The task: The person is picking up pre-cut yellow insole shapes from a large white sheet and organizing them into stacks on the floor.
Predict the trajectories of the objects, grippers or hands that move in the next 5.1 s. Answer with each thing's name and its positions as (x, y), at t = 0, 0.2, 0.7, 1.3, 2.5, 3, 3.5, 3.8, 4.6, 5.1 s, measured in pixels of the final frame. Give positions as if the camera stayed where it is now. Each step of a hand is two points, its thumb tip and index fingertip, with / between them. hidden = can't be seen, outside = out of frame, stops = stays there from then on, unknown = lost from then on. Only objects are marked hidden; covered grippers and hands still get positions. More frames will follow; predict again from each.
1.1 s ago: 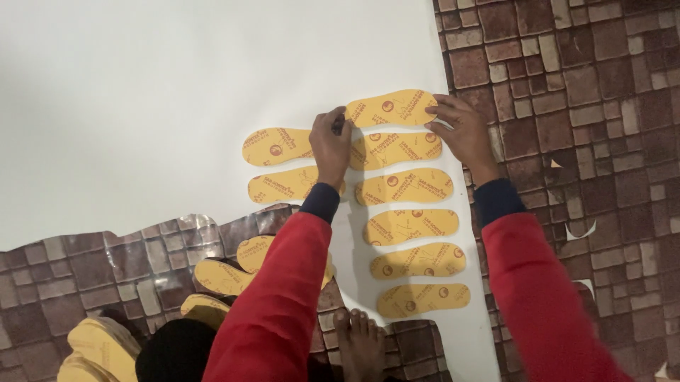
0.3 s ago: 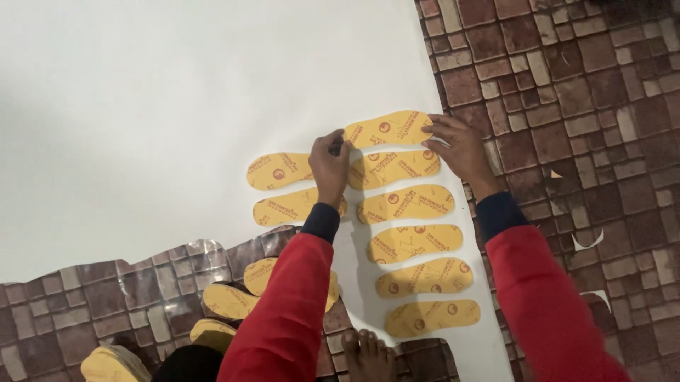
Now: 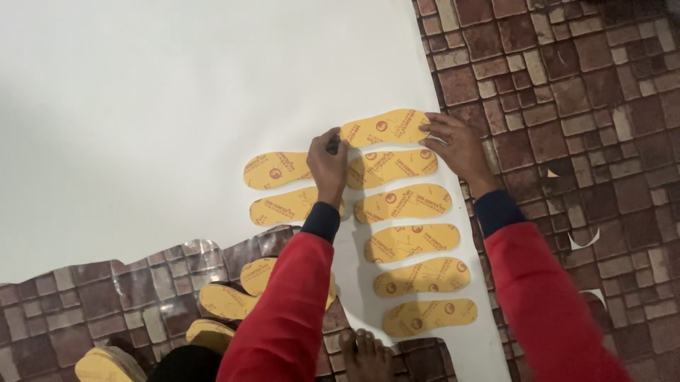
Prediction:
yellow printed insole: hidden hidden hidden (263, 284) (275, 296) (284, 302) (289, 301) (289, 285) (366, 159) (375, 91)
left hand: (343, 141)/(336, 128) (341, 141)/(336, 128) (341, 140)/(336, 127) (300, 219)/(298, 209) (246, 296)/(238, 278) (252, 301)/(246, 281) (261, 300)/(252, 284) (254, 295)/(244, 280) (326, 176)/(314, 162) (338, 105)/(326, 92)
right hand: (422, 142)/(419, 125) (422, 141)/(419, 124) (419, 140)/(418, 123) (383, 202)/(377, 192) (300, 325)/(288, 294) (296, 330)/(295, 290) (314, 320)/(314, 291) (326, 307)/(326, 274) (411, 166)/(415, 140) (413, 98)/(418, 72)

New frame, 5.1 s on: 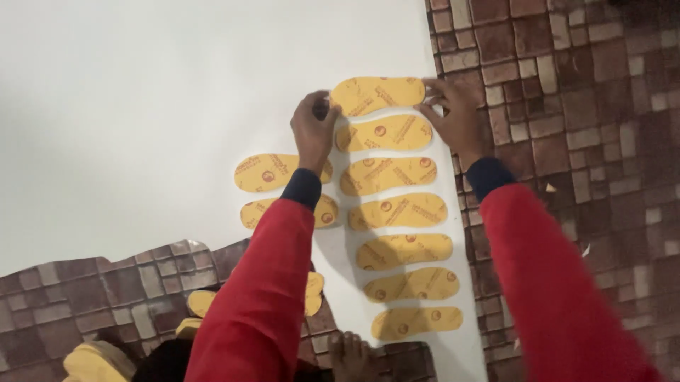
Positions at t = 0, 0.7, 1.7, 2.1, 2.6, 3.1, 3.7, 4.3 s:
left hand: (338, 108)/(326, 92) (337, 102)/(330, 89) (337, 101)/(331, 91) (336, 101)/(332, 90) (336, 102)/(332, 90) (305, 139)/(303, 131) (228, 302)/(221, 293) (213, 312)/(183, 302)
right hand: (418, 106)/(426, 79) (421, 95)/(429, 74) (423, 93)/(426, 82) (424, 93)/(426, 83) (426, 92)/(425, 83) (439, 92)/(433, 93) (271, 305)/(272, 275) (277, 315)/(265, 282)

